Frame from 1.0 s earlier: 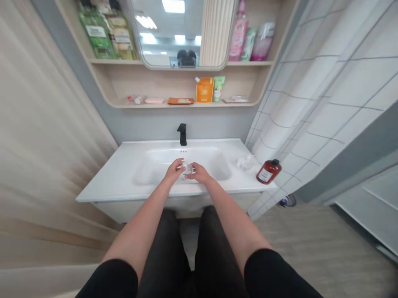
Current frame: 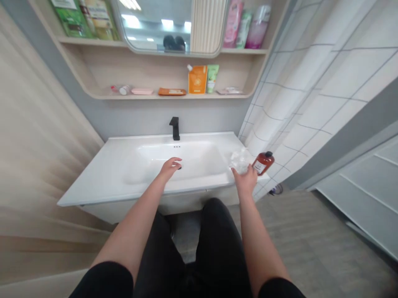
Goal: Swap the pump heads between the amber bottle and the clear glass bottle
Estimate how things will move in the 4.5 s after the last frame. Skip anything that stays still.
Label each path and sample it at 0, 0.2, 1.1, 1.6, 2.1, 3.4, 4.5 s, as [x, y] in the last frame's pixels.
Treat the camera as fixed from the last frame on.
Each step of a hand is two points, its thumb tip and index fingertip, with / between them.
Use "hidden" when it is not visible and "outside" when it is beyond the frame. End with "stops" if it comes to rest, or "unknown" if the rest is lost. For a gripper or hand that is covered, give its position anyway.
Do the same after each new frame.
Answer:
amber bottle: [262, 163] [262, 163] [213, 203] [186, 228] [191, 229] [264, 164] [261, 163]
small black cap: [269, 154] [269, 154] [212, 188] [201, 202] [183, 225] [98, 175] [106, 169]
left hand: [181, 166]/[181, 161] [181, 166]/[181, 162] [196, 182]/[202, 175] [191, 211]/[186, 203] [194, 219]/[193, 206] [105, 174]/[97, 175] [113, 171]/[105, 164]
right hand: [233, 167]/[247, 165] [250, 172]/[265, 170] [208, 215]/[209, 188] [181, 243]/[179, 209] [185, 245]/[184, 210] [254, 166]/[269, 159] [236, 160]/[238, 158]

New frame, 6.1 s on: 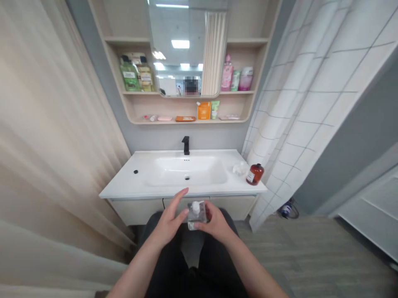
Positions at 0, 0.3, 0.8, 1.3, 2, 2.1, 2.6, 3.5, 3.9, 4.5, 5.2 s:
clear glass bottle: [197, 216] [194, 223] [191, 222] [191, 225] [197, 221] [196, 224] [196, 223] [203, 201] [206, 202] [196, 205] [180, 188]
white pump head: [196, 206] [193, 211] [186, 217] [189, 214] [195, 211] [191, 208] [188, 209] [123, 183] [124, 184] [131, 182] [131, 182]
left hand: [188, 213]/[188, 191] [198, 216]/[196, 205] [197, 224]/[192, 200] [196, 223]/[196, 198] [196, 217]/[195, 202] [195, 213]/[191, 200] [190, 211]/[189, 204] [126, 184]/[122, 183] [128, 184]/[124, 184] [184, 214]/[185, 195] [182, 195]/[177, 183]
right hand: [191, 227]/[195, 207] [189, 235]/[191, 211] [184, 239]/[187, 213] [186, 238]/[188, 211] [191, 235]/[195, 212] [190, 237]/[194, 213] [190, 234]/[195, 213] [198, 209]/[204, 196] [201, 209]/[206, 196] [193, 214]/[197, 198] [226, 185]/[230, 185]

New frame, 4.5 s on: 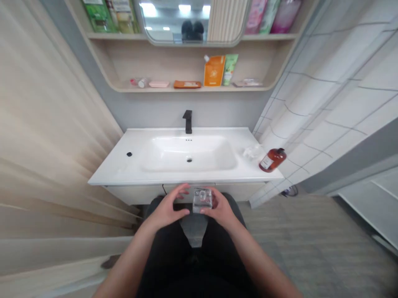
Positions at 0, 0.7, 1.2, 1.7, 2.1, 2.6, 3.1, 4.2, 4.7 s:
amber bottle: [272, 160] [272, 160] [275, 160] [213, 160] [198, 153] [194, 156] stops
clear glass bottle: [202, 199] [182, 178] [173, 154] [176, 155] [177, 149] [179, 155] stops
left hand: [188, 209]/[188, 187] [185, 187]/[179, 171] [177, 162]/[170, 151] [179, 162]/[174, 151] [179, 154]/[172, 144] [181, 161]/[179, 149] stops
right hand: [199, 213]/[203, 190] [239, 176]/[243, 175] [266, 160]/[281, 157] [205, 166]/[212, 155] [194, 158]/[198, 148] [194, 164]/[193, 154] stops

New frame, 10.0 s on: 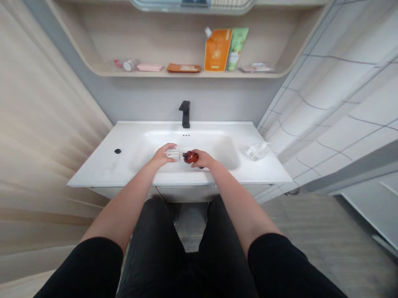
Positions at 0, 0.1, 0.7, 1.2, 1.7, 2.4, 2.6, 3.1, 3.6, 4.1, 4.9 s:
amber bottle: [192, 157] [191, 157] [191, 157] [191, 156] [191, 156] [191, 155] [192, 154] [193, 151] [194, 150] [194, 149] [195, 147]
clear glass bottle: [173, 154] [173, 154] [173, 153] [173, 153] [174, 152] [175, 149] [175, 148] [178, 141] [180, 140] [184, 136] [191, 131]
left hand: [176, 161]/[176, 147] [176, 161]/[176, 146] [176, 161]/[176, 146] [177, 160]/[176, 145] [177, 159]/[177, 144] [178, 157]/[179, 142] [179, 155]/[180, 140] [181, 150]/[184, 135] [181, 148]/[185, 133] [182, 144]/[190, 131] [186, 139]/[198, 128]
right hand: [193, 167]/[189, 155] [192, 167]/[189, 155] [192, 167]/[189, 155] [192, 166]/[190, 153] [192, 165]/[189, 153] [192, 165]/[190, 152] [192, 164]/[190, 151] [191, 161]/[191, 147] [191, 161]/[192, 146] [191, 159]/[193, 144] [191, 157]/[194, 141]

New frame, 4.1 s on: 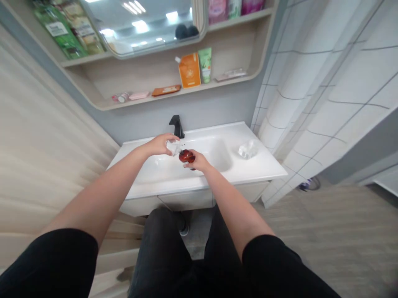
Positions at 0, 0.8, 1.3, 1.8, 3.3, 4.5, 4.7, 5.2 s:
amber bottle: [187, 157] [187, 155] [188, 154] [189, 154] [190, 153] [191, 155] [208, 155] [262, 158]
clear glass bottle: [173, 147] [179, 142] [184, 139] [185, 138] [187, 138] [161, 165] stops
left hand: [173, 155]/[179, 142] [174, 149]/[185, 138] [177, 142]/[189, 135] [177, 142]/[192, 137] [180, 141]/[192, 136] [166, 170]/[156, 163] stops
right hand: [185, 166]/[185, 153] [184, 165]/[186, 150] [184, 161]/[187, 148] [184, 162]/[187, 148] [184, 161]/[188, 147] [187, 160]/[193, 149] [202, 162]/[209, 149] [252, 160]/[265, 147]

